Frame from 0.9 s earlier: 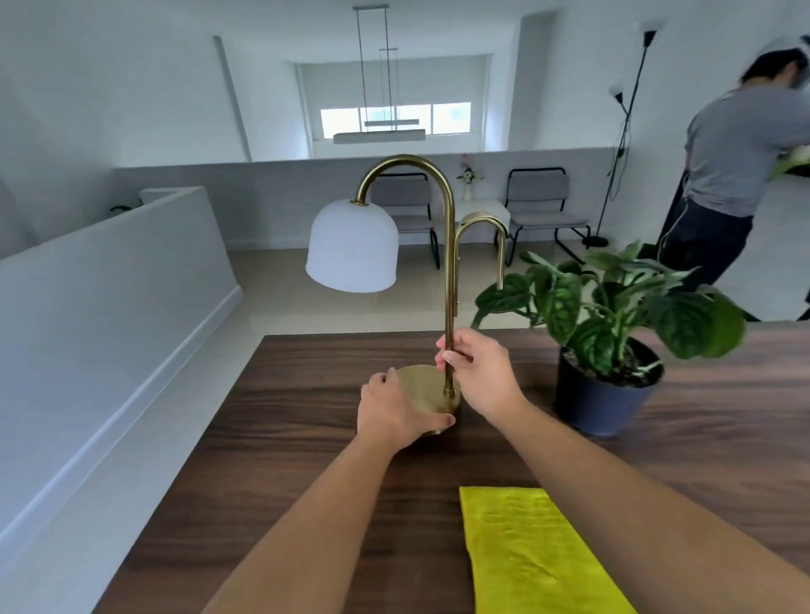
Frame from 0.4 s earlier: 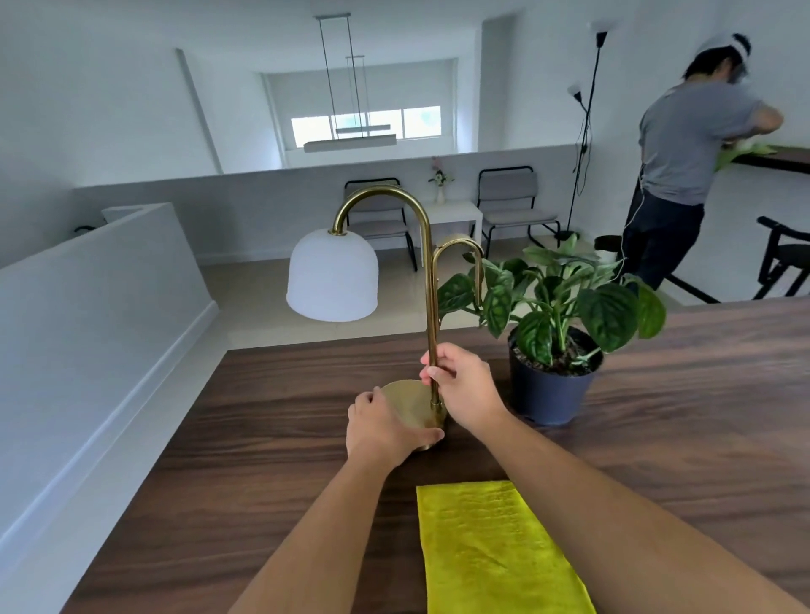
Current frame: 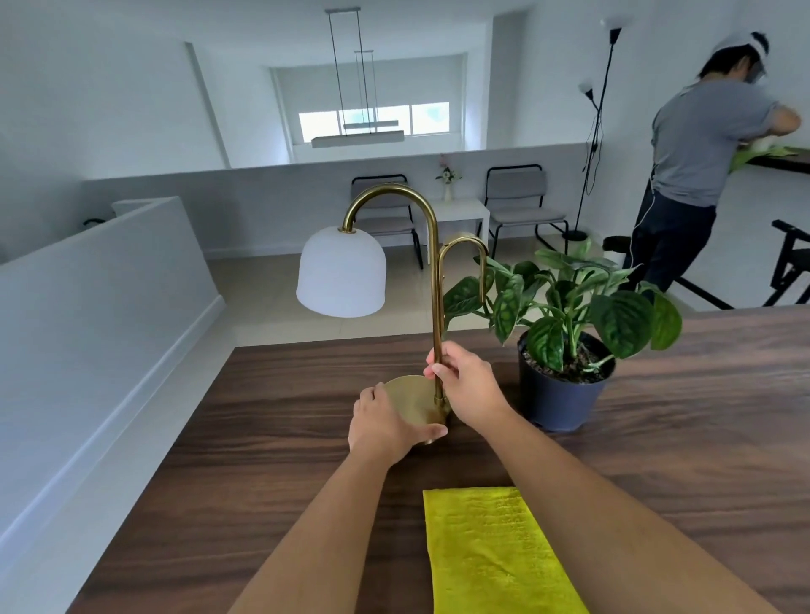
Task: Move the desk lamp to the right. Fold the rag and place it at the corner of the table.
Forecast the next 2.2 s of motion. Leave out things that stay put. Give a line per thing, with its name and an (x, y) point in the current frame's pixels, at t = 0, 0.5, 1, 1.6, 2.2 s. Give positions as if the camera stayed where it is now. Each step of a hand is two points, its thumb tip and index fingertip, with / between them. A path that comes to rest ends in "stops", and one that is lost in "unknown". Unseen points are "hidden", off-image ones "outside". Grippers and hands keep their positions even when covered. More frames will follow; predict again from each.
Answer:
yellow rag: (494, 560) (494, 560) (493, 563) outside outside
left hand: (445, 428)/(380, 382) (464, 493)/(415, 438) (453, 543)/(425, 532) outside outside
right hand: (436, 363)/(427, 364) (497, 471)/(502, 437) (540, 534)/(550, 529) outside outside

